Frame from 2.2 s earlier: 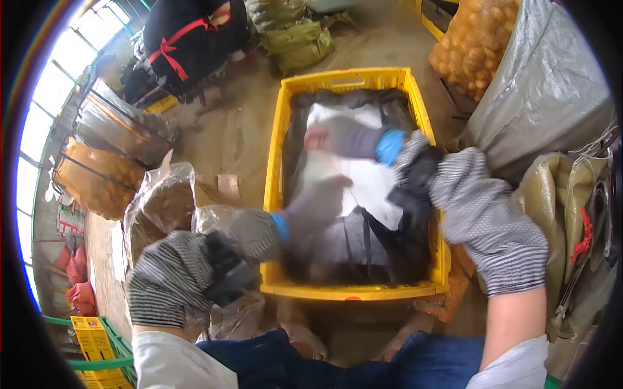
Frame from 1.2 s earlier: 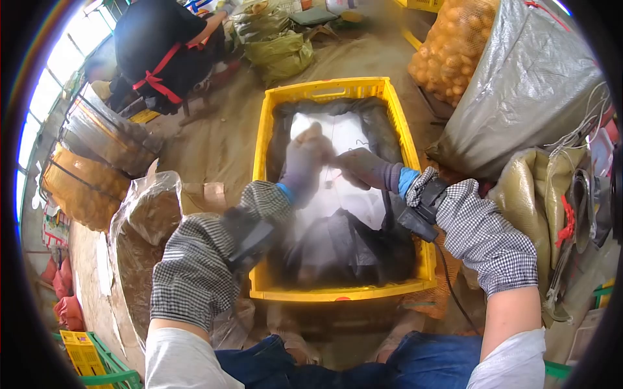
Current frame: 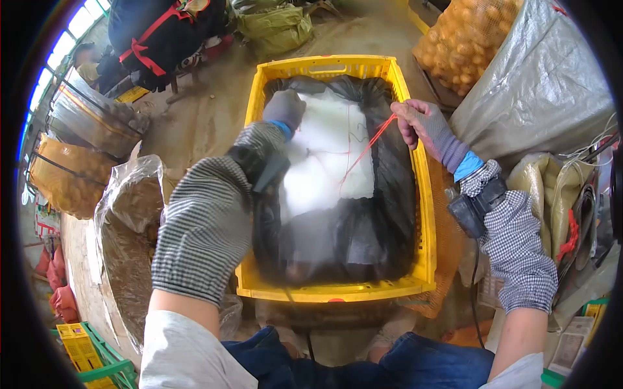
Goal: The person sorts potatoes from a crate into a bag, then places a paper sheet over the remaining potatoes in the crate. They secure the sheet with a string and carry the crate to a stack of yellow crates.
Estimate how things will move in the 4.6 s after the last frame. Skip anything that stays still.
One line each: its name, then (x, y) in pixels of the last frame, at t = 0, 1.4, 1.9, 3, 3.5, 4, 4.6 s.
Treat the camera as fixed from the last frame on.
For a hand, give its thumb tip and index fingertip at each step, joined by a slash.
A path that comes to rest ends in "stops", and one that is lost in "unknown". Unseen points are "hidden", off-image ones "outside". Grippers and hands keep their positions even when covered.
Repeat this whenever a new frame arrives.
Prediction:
thin red string: (358, 158) (312, 147) (313, 144) (323, 121) (326, 123) (320, 125) (306, 139)
left hand: (305, 104)/(298, 104) (304, 151)/(309, 146) (282, 139)/(285, 139) (310, 141)/(314, 140) (312, 134)/(315, 139) (308, 138)/(311, 140) (292, 154)/(298, 147)
right hand: (394, 104)/(405, 123) (295, 87)/(288, 72) (287, 129)/(279, 117) (349, 74)/(349, 78) (364, 80)/(375, 72) (321, 120)/(321, 124) (297, 127)/(294, 129)

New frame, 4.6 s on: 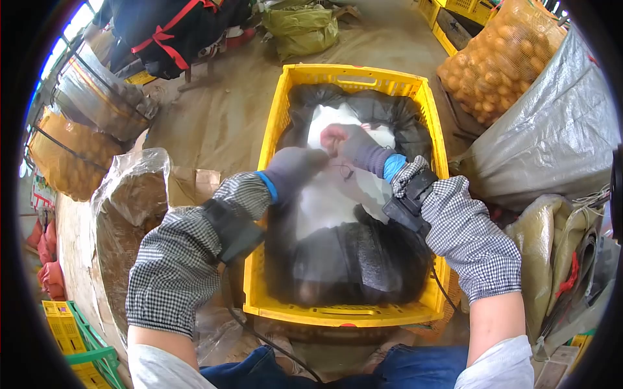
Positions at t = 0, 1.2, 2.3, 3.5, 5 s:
thin red string: (333, 156) (336, 153) (343, 156) stops
left hand: (316, 170)/(323, 162) (326, 118)/(337, 102) (343, 153)/(350, 145) (345, 280)/(354, 234) (170, 345)/(161, 309)
right hand: (325, 142)/(322, 143) (338, 153)/(334, 154) (351, 157)/(347, 150) (363, 272)/(365, 230) (359, 308)/(354, 308)

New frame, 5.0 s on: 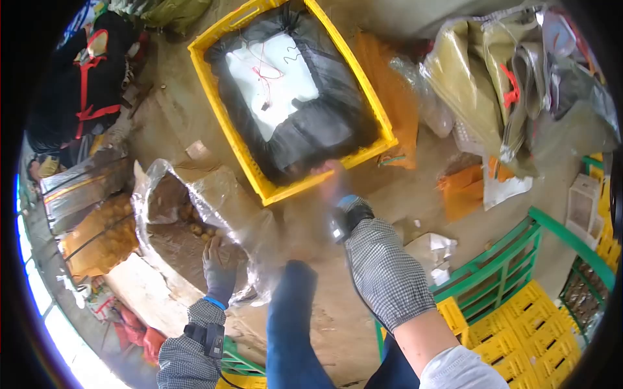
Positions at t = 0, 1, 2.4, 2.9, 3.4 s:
yellow crate with black liner and white paper: (290, 95) (353, 202) (421, 339) (439, 359) (439, 362)
left hand: (233, 255)/(217, 238) (282, 158)/(272, 132) (423, 349)/(406, 360) (455, 362)/(450, 365) (451, 366)/(448, 368)
right hand: (328, 163)/(326, 165) (390, 267)/(389, 268) (462, 379)/(454, 380) (445, 382)/(442, 382) outside

